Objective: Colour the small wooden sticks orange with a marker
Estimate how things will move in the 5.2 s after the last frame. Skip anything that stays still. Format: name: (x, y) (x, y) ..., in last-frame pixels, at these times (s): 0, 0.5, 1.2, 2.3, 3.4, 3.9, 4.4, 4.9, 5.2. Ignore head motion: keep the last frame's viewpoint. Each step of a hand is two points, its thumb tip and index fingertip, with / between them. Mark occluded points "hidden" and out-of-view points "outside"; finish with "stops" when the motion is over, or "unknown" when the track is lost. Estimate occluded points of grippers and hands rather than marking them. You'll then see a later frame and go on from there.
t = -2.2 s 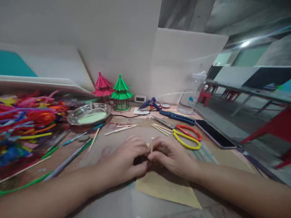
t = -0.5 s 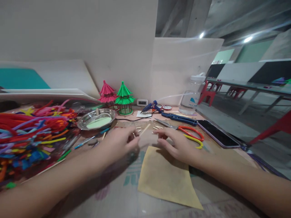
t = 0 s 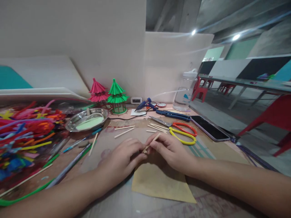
small wooden stick: (152, 142) (151, 142) (148, 142) (149, 143) (148, 145) (148, 147) stops
left hand: (147, 154)/(147, 156) (149, 157)/(146, 162) (147, 156)/(143, 163) (147, 166)/(145, 154) stops
right hand: (148, 142)/(147, 147) (146, 139)/(149, 143) (154, 139)/(147, 137) (148, 149)/(150, 154) (147, 151)/(148, 158) (147, 152)/(148, 158) stops

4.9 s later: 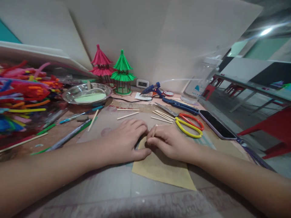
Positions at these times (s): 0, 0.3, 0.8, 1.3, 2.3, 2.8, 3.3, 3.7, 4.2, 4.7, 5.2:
small wooden stick: (154, 132) (154, 133) (154, 129) (155, 126) (159, 124) (161, 120) (159, 125) (158, 127) (158, 124) (157, 124) (154, 131)
left hand: (149, 150)/(145, 140) (148, 150)/(144, 140) (149, 151)/(145, 139) (148, 150)/(146, 138) (150, 137)/(150, 141) (149, 177)/(151, 180) (153, 141)/(152, 141) (150, 139)/(145, 143) (152, 141)/(153, 142) (155, 140)/(154, 142) (150, 149)/(148, 140)
right hand: (148, 136)/(149, 144) (148, 136)/(149, 144) (148, 134)/(148, 141) (149, 131)/(150, 139) (155, 122)/(157, 125) (160, 117)/(159, 124) (159, 120)/(157, 127) (151, 128)/(150, 135) (156, 121)/(153, 132) (154, 122)/(153, 133) (149, 136)/(149, 141)

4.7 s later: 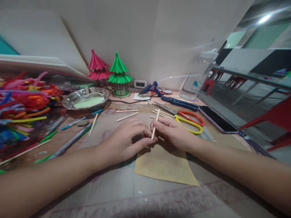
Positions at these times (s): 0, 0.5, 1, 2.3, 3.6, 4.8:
small wooden stick: (156, 124) (153, 131) (153, 127) (151, 134) stops
left hand: (154, 140)/(154, 142) (151, 149)/(149, 140) (150, 151)/(148, 138) (149, 150)/(146, 141) stops
right hand: (152, 122)/(153, 133) (149, 136)/(150, 141) (150, 134)/(150, 139) (149, 140)/(149, 146) (148, 139)/(149, 146) (148, 138)/(148, 144)

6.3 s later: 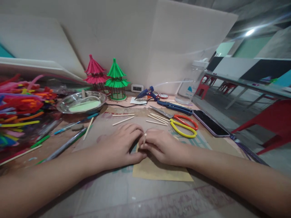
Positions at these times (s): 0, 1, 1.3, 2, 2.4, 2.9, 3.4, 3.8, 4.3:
small wooden stick: (145, 139) (153, 126) (159, 112) hidden hidden hidden hidden hidden hidden
small wooden stick: (123, 121) (123, 121) (126, 119) (153, 139) (151, 151) (156, 135) (151, 128) (151, 133) (150, 135)
left hand: (144, 154)/(141, 144) (144, 139)/(143, 141) (125, 121)/(124, 118) (139, 139)/(140, 145) (144, 143)/(140, 146) (145, 143)/(138, 147) (144, 141)/(144, 144) (147, 149)/(143, 150) (145, 150)/(143, 151)
right hand: (143, 144)/(145, 151) (150, 124)/(150, 129) (158, 117)/(164, 122) (145, 144)/(140, 135) (146, 157)/(144, 158) (150, 137)/(145, 141) (151, 124)/(150, 134) (148, 133)/(148, 138) (145, 141)/(144, 147)

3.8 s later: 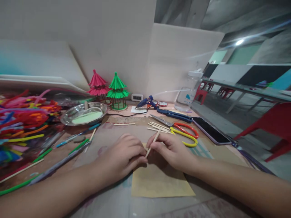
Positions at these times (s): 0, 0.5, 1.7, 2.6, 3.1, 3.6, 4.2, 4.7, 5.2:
small wooden stick: (153, 144) (152, 145) (160, 134) (155, 140) (152, 148) (158, 137) (154, 140) stops
left hand: (149, 160)/(145, 161) (147, 161)/(145, 162) (144, 144)/(144, 144) (144, 150)/(145, 153) (137, 150)/(138, 153) (147, 151)/(142, 153) (149, 153)/(150, 155) (146, 151)/(148, 154) (145, 152)/(145, 155)
right hand: (149, 143)/(149, 149) (147, 152)/(146, 158) (155, 131)/(159, 135) (147, 139)/(154, 141) (144, 148)/(150, 149) (154, 134)/(155, 139) (150, 139)/(153, 142) (150, 138)/(154, 141) (149, 141)/(154, 143)

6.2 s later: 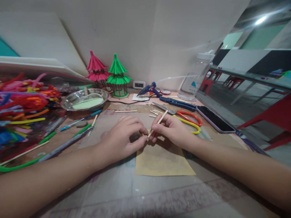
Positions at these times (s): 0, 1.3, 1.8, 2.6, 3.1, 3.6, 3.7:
small wooden stick: (157, 125) (157, 125) (157, 125) (156, 126) (158, 127) (150, 130) (151, 133)
left hand: (146, 136)/(146, 138) (148, 136)/(147, 140) (146, 136)/(147, 139) (144, 137)/(147, 141) (149, 149)/(147, 137) stops
right hand: (149, 126)/(154, 128) (147, 129)/(153, 131) (148, 127)/(153, 130) (148, 127)/(152, 130) (151, 132)/(153, 137) (146, 138)/(147, 144) (145, 139)/(148, 145)

